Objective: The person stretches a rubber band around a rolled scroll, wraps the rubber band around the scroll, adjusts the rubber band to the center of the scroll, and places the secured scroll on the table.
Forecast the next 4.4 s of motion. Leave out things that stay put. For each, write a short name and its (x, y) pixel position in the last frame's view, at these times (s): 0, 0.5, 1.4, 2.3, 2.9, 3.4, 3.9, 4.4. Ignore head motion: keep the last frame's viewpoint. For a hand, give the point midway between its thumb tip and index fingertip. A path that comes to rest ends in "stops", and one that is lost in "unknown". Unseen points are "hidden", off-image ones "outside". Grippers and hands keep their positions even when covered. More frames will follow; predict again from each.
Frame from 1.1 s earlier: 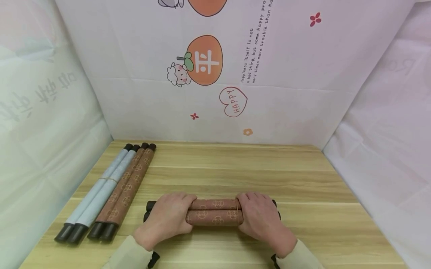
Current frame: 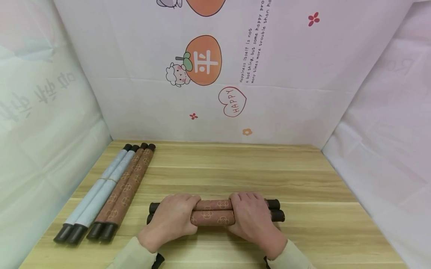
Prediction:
left hand: (201, 216) (202, 216) (202, 214) (201, 225) (200, 219) (200, 220) (201, 221) (203, 222)
right hand: (234, 213) (231, 215) (234, 213) (241, 214) (239, 212) (234, 215) (227, 217) (224, 220)

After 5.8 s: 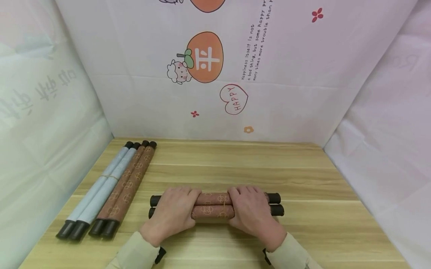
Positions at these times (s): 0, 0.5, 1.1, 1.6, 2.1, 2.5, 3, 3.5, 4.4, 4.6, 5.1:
brown patterned scroll with black ends: (216, 205) (219, 208) (221, 211) (223, 211) (218, 204) (218, 204) (217, 206) (215, 201) (214, 197) (213, 195) (212, 193)
thin tan rubber band: (226, 204) hidden hidden hidden (221, 202) (222, 204) (222, 204) (222, 197) (219, 193) (218, 193) (215, 191)
left hand: (200, 207) (202, 210) (204, 212) (206, 213) (202, 206) (202, 206) (201, 211) (201, 206) (201, 204) (200, 203) (204, 208)
right hand: (235, 206) (232, 211) (225, 214) (222, 215) (228, 205) (228, 204) (230, 202) (228, 201) (231, 200) stops

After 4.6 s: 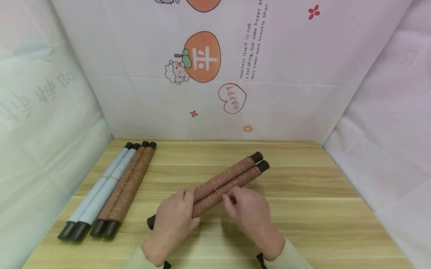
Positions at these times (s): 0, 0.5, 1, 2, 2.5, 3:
brown patterned scroll with black ends: (212, 194) (211, 192) (191, 179) (152, 177) stops
thin tan rubber band: (218, 192) (215, 190) (194, 175) (154, 173) (153, 175) (153, 176)
left hand: (199, 202) (204, 207) (186, 192) (153, 186) stops

